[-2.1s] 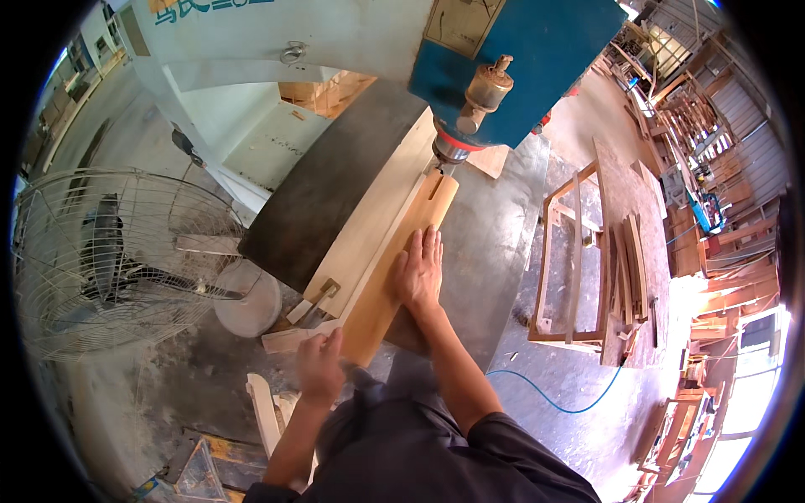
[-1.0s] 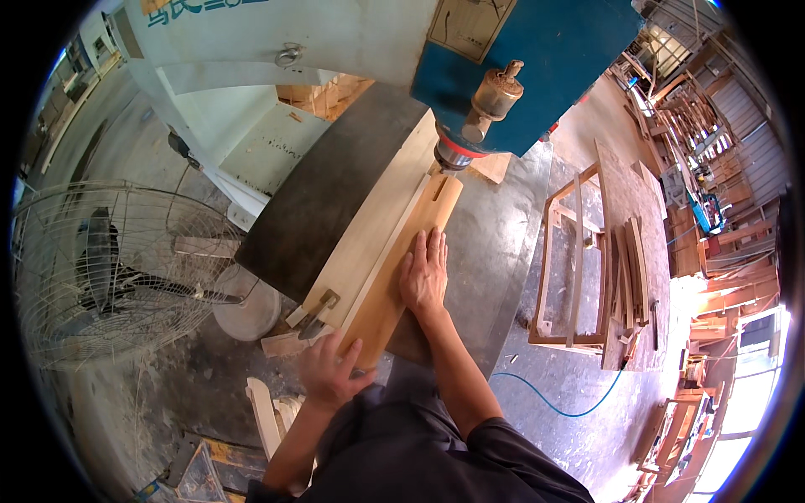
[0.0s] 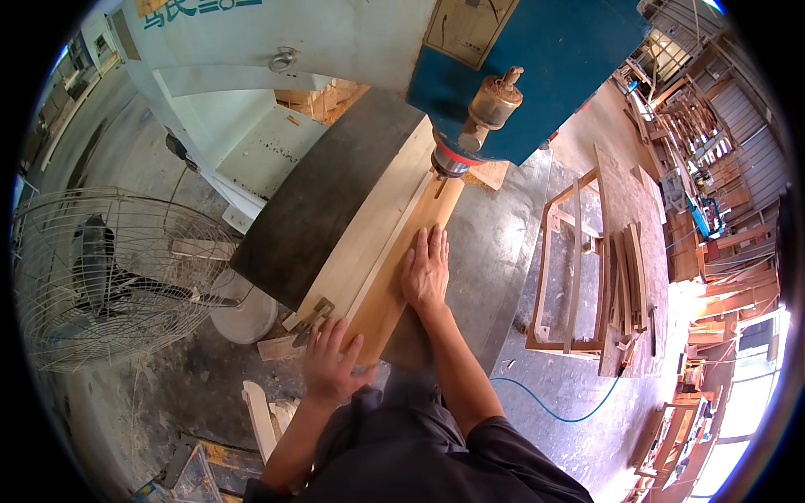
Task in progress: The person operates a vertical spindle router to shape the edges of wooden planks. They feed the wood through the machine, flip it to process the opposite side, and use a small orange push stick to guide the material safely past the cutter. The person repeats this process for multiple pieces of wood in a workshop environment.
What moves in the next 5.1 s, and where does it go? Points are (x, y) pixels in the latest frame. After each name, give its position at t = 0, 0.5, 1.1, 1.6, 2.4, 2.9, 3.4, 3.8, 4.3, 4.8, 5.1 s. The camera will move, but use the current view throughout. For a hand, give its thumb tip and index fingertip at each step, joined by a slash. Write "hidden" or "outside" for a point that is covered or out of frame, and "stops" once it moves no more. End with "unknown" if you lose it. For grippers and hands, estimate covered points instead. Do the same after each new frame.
slotted wooden plank: (399, 270) (403, 265) (405, 262) (407, 259) (408, 254) (399, 270) (407, 247) (354, 255) (385, 259) (397, 261) (400, 270)
orange air blow gun with blue hose: (629, 351) (629, 351) (629, 351) (629, 351) (629, 351) (629, 351) (629, 351) (629, 351) (620, 346) (606, 335) (487, 275)
left hand: (371, 365)/(357, 340) (374, 360)/(361, 335) (378, 356)/(363, 329) (381, 350)/(366, 324) (378, 348)/(370, 325) (366, 371)/(355, 344) (391, 307)/(382, 277) (338, 318)/(331, 291) (365, 326)/(356, 297) (382, 319)/(372, 293) (397, 313)/(384, 286)

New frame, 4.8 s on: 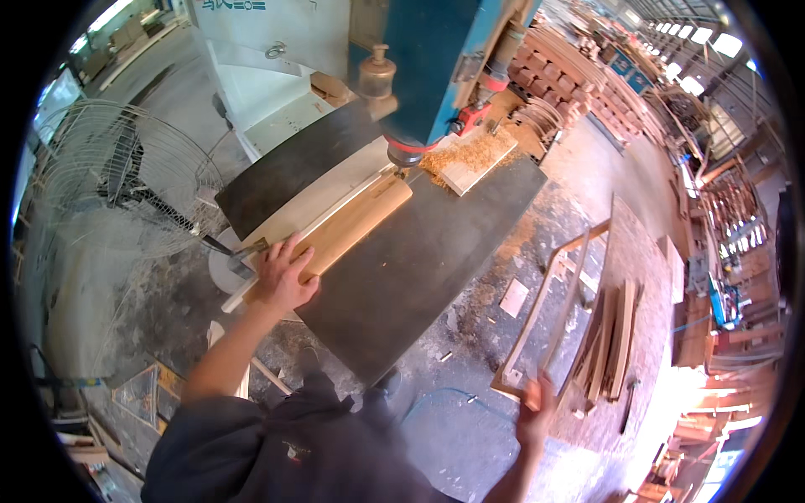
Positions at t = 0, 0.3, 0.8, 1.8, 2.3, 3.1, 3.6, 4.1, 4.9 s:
orange air blow gun with blue hose: (543, 381) (400, 257) (397, 258) (434, 306) (482, 263) (447, 272) (417, 386) (379, 402) (570, 426)
left hand: (313, 278)/(311, 251) (328, 278)/(324, 250) (331, 278)/(326, 249) (318, 278)/(316, 251) (317, 278)/(315, 251) (314, 272)/(313, 246) (311, 271)/(309, 243) (307, 264)/(305, 239) (299, 268)/(302, 243)
right hand: (528, 388)/(542, 374) (410, 280)/(425, 268) (410, 283)/(417, 257) (431, 327)/(443, 310) (466, 293)/(488, 268) (431, 288)/(440, 274) (404, 395)/(414, 385) (364, 413)/(385, 401) (551, 439)/(566, 432)

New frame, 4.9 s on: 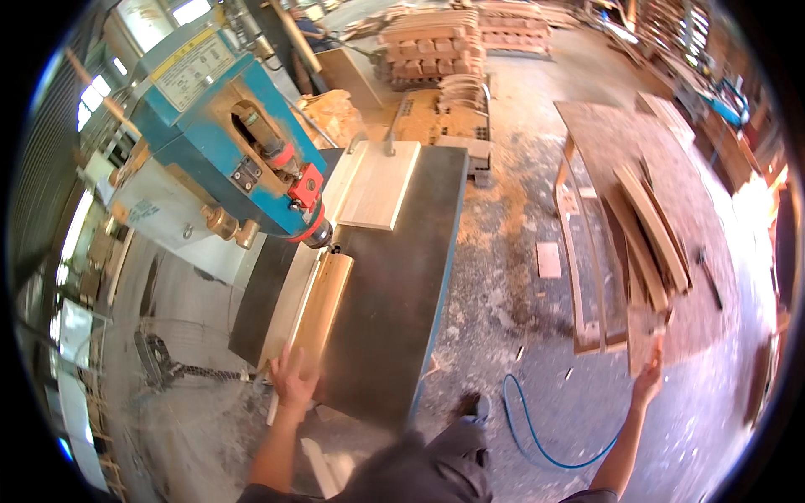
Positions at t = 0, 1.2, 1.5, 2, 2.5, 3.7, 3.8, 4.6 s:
slotted wooden plank: (317, 322) (328, 322) (328, 327) (323, 340) (325, 333) (343, 316) (344, 315) (332, 315)
orange air blow gun with blue hose: (659, 342) (670, 326) stops
left hand: (313, 370)/(302, 351) (335, 362)/(320, 342) (336, 357)/(322, 336) (314, 426)/(302, 404) (316, 411)/(304, 390) unknown
right hand: (650, 366)/(661, 349) (332, 337)/(343, 315) (339, 327)/(346, 306) (332, 328)/(346, 306) (334, 320)/(348, 296) (343, 296)/(356, 273) stops

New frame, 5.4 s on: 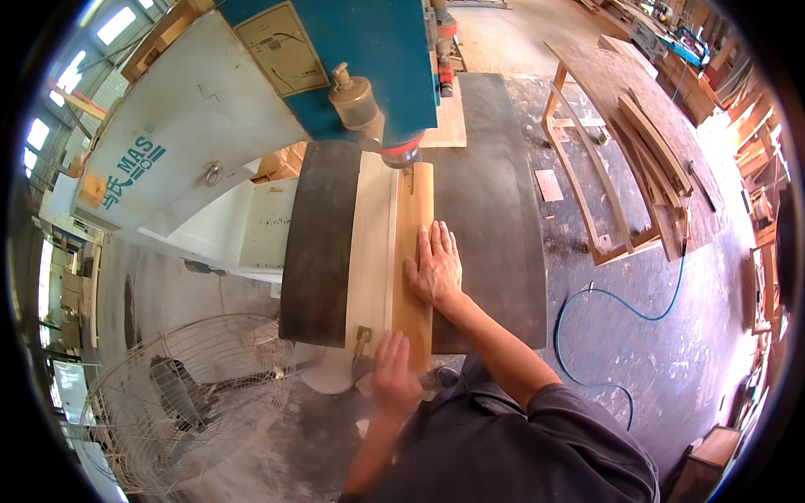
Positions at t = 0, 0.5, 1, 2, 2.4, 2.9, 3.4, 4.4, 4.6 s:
slotted wooden plank: (414, 264) (412, 289) (436, 302) (618, 347) (617, 348) (601, 340) (584, 331) (550, 314) (553, 299)
left hand: (403, 366)/(404, 338) (409, 381)/(396, 364) (425, 397)/(418, 383) (623, 349)/(629, 344) (622, 351)/(626, 346) (609, 336)/(608, 326) (594, 298)/(589, 285) (419, 307)/(401, 300) (380, 297)/(369, 292)
right hand: (410, 259)/(426, 226) (409, 287)/(427, 255) (439, 298)/(453, 277) (596, 344)/(601, 334) (591, 352)/(596, 339) (585, 351)/(588, 339) (577, 342)/(572, 323) (566, 294)/(559, 288) (567, 286)/(560, 277)

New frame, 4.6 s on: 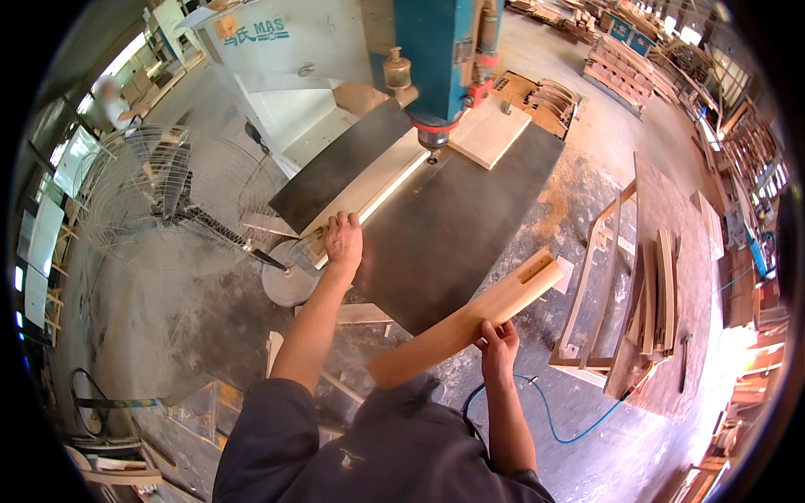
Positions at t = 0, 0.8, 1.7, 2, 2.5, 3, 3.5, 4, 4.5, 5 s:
slotted wooden plank: (468, 323) (453, 332) (428, 256) (422, 245) (416, 214) (412, 210) (409, 207) (402, 209) stops
thin pale wooden strip: (375, 204) (304, 228) (335, 176) stops
left hand: (351, 230)/(348, 220) (291, 266)/(283, 259) (405, 271)/(398, 237) (423, 274)/(416, 240) (420, 235)/(406, 214) (422, 224)/(405, 205) (416, 221)/(399, 202) unknown
right hand: (486, 322)/(487, 313) (470, 326)/(473, 314) (459, 254)/(463, 256) (481, 218)/(472, 200) (473, 178)/(465, 165) (469, 172)/(460, 160) (462, 171)/(456, 159) (460, 169)/(451, 156) stops

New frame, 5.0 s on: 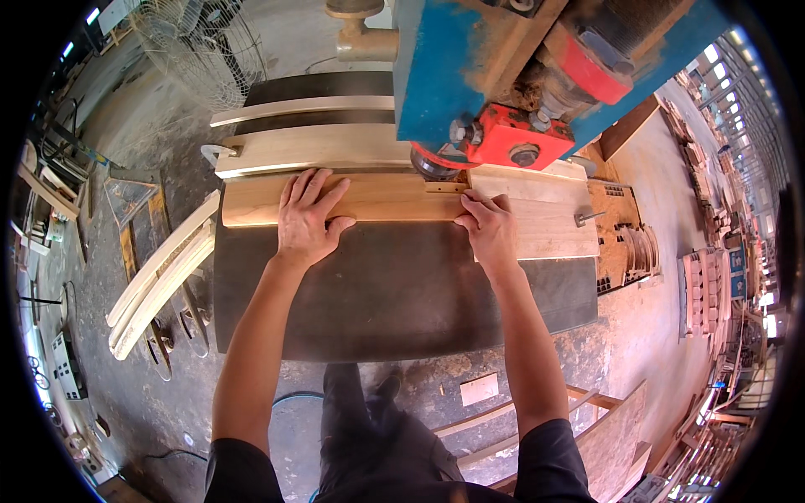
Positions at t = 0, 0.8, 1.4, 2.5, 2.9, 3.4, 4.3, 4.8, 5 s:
slotted wooden plank: (350, 199) (350, 192) (350, 188) (345, 235) (347, 232) (310, 221) (337, 269) stops
orange air blow gun with blue hose: hidden hidden hidden hidden hidden outside (424, 419) (423, 370) (377, 446)
left hand: (348, 219)/(346, 183) (348, 214)/(346, 178) (349, 208)/(346, 175) (345, 256)/(339, 220) (346, 246)/(339, 203) (329, 241)/(325, 199) (339, 288)/(328, 243) (339, 286)/(330, 239) (334, 281)/(330, 240)
right hand: (460, 218)/(465, 196) (461, 213)/(464, 193) (461, 208)/(464, 188) (457, 250)/(461, 233) (476, 408)/(482, 403) outside (401, 458)/(438, 442) (368, 414)/(391, 394) (367, 494)/(385, 472)

